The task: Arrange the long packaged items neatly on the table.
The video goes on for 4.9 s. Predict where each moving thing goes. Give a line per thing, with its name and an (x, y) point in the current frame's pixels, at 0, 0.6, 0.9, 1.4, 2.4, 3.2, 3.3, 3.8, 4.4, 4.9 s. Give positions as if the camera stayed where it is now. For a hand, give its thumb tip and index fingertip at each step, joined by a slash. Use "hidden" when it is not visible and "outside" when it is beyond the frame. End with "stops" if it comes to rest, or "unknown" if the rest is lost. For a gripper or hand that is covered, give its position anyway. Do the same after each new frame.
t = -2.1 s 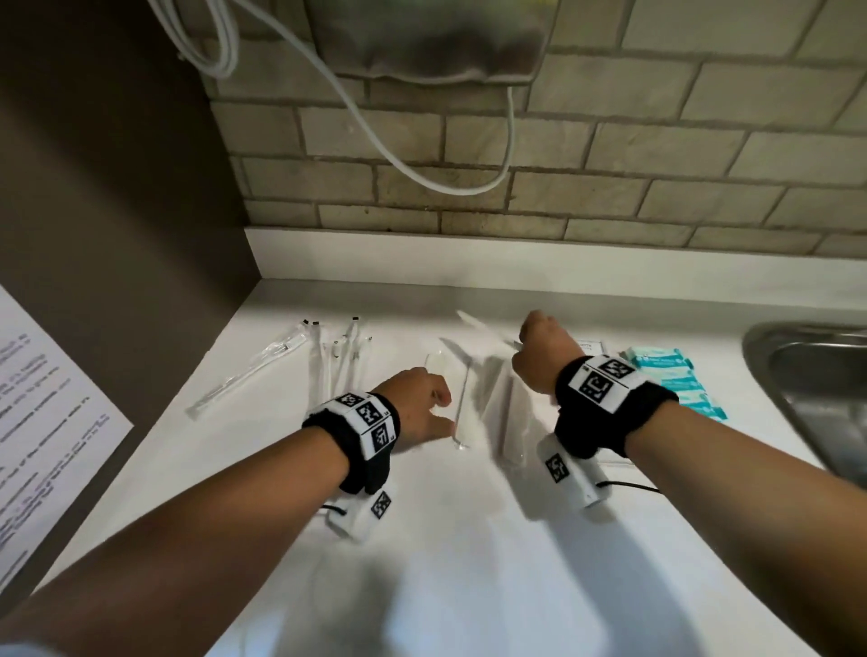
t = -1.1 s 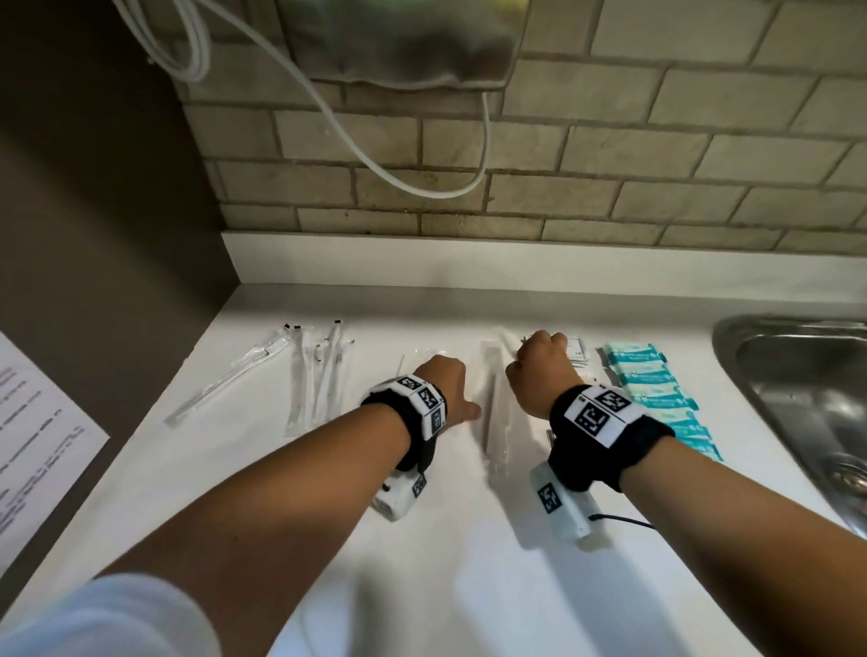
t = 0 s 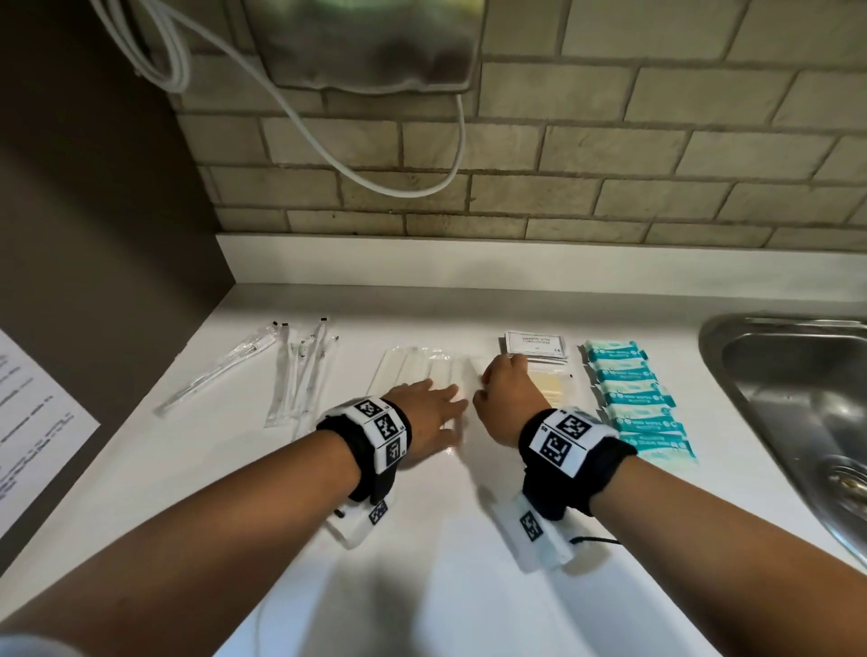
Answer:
wrapped white comb: (478, 377) (478, 392) (479, 402) (491, 404) stops
wrapped white comb: (442, 382) (429, 386) (429, 394) (455, 404) (462, 400) stops
wrapped white comb: (419, 371) (419, 371) (419, 371) (419, 371) (419, 371) (428, 396) stops
left hand: (460, 435)/(467, 399) (457, 433)/(461, 398) (456, 449)/(457, 410) (470, 457)/(463, 417) (470, 457)/(466, 418) (436, 441)/(430, 404) (438, 443)/(432, 406) (440, 449)/(436, 408) stops
right hand: (483, 392)/(490, 378) (465, 439)/(463, 423) (462, 448)/(475, 436) (482, 454)/(479, 445) (466, 459)/(482, 435) (459, 436)/(460, 425) (458, 437)/(461, 424) (458, 439)/(462, 426) (462, 445)/(465, 431) (461, 454)/(464, 435)

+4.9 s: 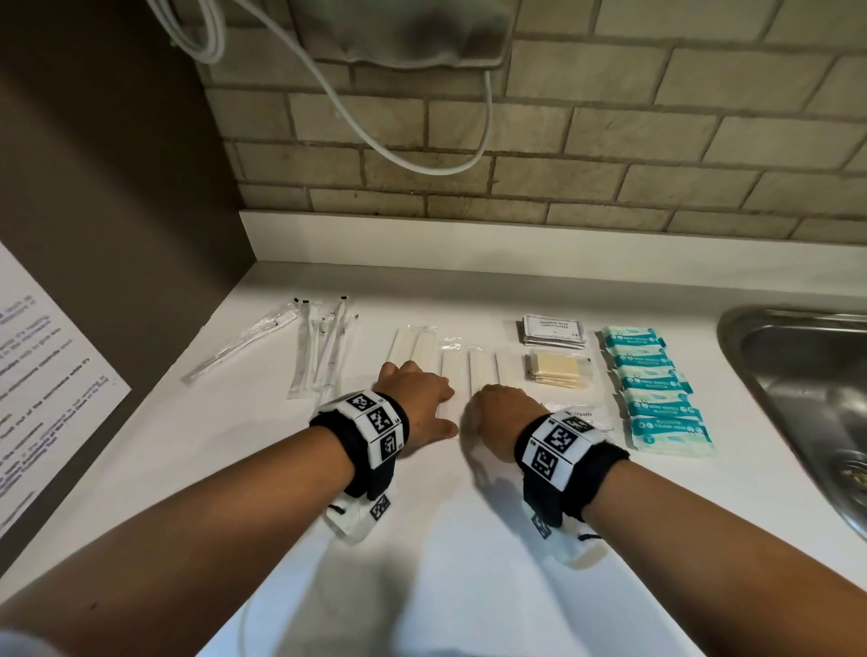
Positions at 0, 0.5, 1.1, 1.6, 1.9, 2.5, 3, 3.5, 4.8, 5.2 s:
wrapped white comb: (452, 378) (450, 367) (450, 367) (450, 367) (450, 367) (448, 369) (448, 370) (451, 367) (453, 360) (453, 360)
wrapped white comb: (424, 352) (424, 352) (409, 370) (404, 377) (403, 376) (405, 376) (413, 377) (418, 375) (427, 367) (427, 366)
wrapped white comb: (401, 351) (396, 349) (386, 375) (383, 383) (386, 382) (394, 362) (394, 362) (394, 362) (396, 383) (399, 384)
left hand: (461, 426)/(451, 390) (379, 375)/(410, 350) (395, 413)/(399, 380) (392, 412)/(390, 375) (393, 417)/(388, 387) (417, 426)/(417, 385) (425, 432)/(417, 395) (426, 424)/(420, 385) (396, 411)/(393, 374) (400, 407)/(397, 370)
right hand: (479, 431)/(481, 414) (434, 401)/(434, 377) (416, 411)/(422, 397) (405, 404)/(416, 398) (400, 409)/(416, 403) (440, 412)/(442, 391) (435, 417)/(442, 395) (446, 414)/(443, 392) (418, 400)/(418, 388) (419, 403)/(421, 395)

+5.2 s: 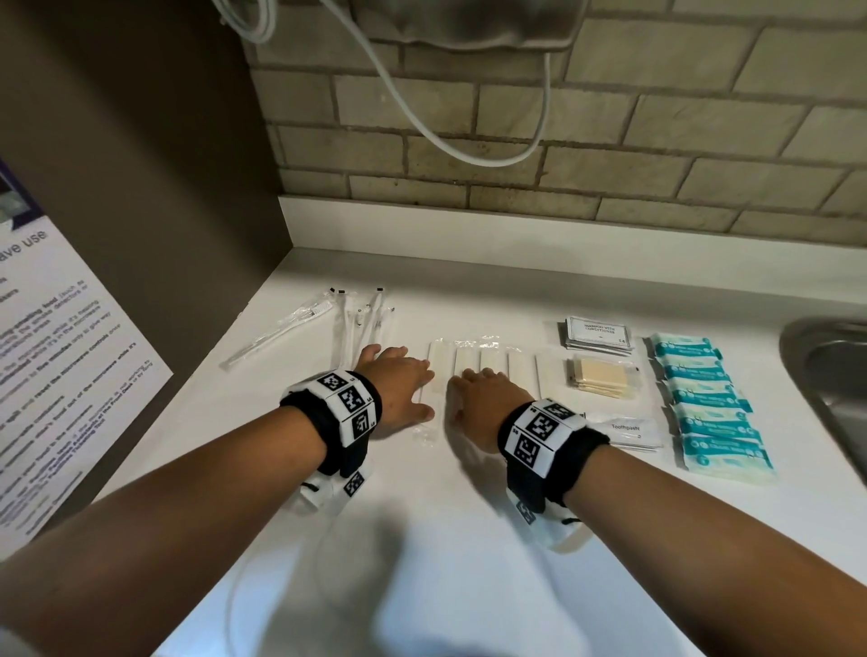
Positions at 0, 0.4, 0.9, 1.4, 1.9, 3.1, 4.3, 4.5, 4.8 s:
wrapped white comb: (436, 383) (428, 359) stops
wrapped toothbrush: (340, 335) (340, 335) (329, 338) (317, 330) (295, 315) (295, 315) (295, 315) (295, 315) (295, 350)
wrapped toothbrush: (358, 336) (358, 336) (358, 336) (358, 336) (358, 346) (340, 326) (342, 329) (340, 342) (336, 355)
wrapped toothbrush: (373, 324) (373, 324) (373, 324) (373, 324) (373, 324) (357, 370) (369, 368) (368, 366) (371, 333)
wrapped toothbrush: (386, 329) (386, 329) (386, 329) (378, 340) (398, 346) (396, 363) (403, 358) (401, 352) (396, 341)
left hand: (437, 407)/(434, 368) (412, 370)/(412, 346) (340, 339)/(319, 347) (329, 361)/(322, 347) (355, 389)/(365, 357) (353, 401)/(366, 364) (367, 412)/(378, 357) (363, 395)/(370, 346) (318, 369)/(327, 335)
right hand: (456, 405)/(457, 396) (442, 396)/(443, 381) (359, 369)/(390, 353) (387, 375)/(395, 343) (411, 374)/(412, 340) (394, 401)/(393, 366) (383, 422)/(400, 397) (376, 409)/(395, 385) (329, 396)/(343, 362)

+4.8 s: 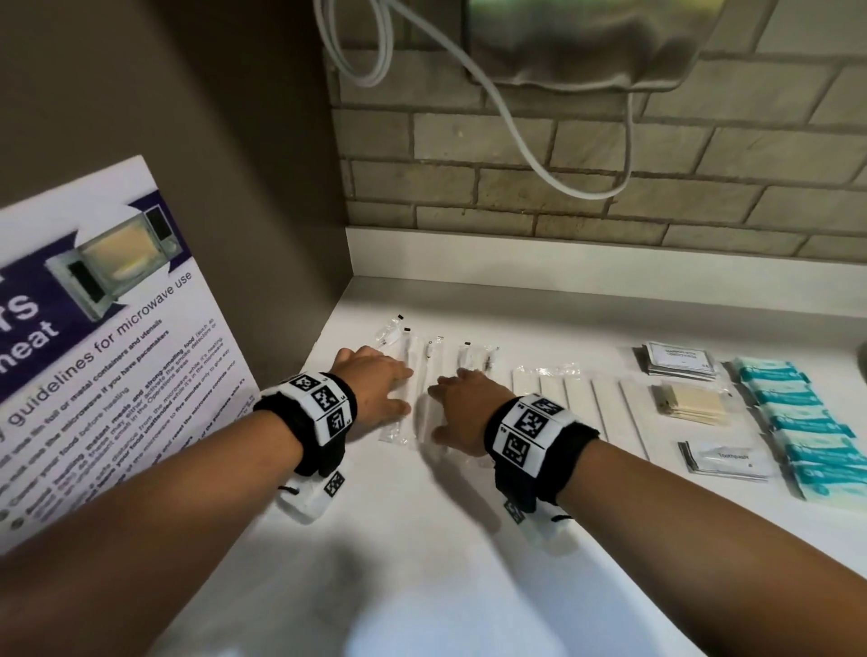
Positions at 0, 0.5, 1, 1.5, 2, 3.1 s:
wrapped toothbrush: (377, 341) (377, 341) (357, 350) (345, 367) (340, 382) (345, 373)
wrapped toothbrush: (428, 386) (431, 379) (429, 374) (429, 367) stops
left hand: (415, 401)/(414, 365) (411, 421)/(408, 380) (396, 379)/(394, 360) (354, 393)/(348, 386) (369, 398)/(353, 388) (375, 389)/(358, 377)
right hand: (430, 429)/(433, 393) (425, 442)/(436, 412) (421, 430)/(422, 398) (390, 433)/(401, 408) (391, 434)/(401, 406) (386, 428)/(395, 400)

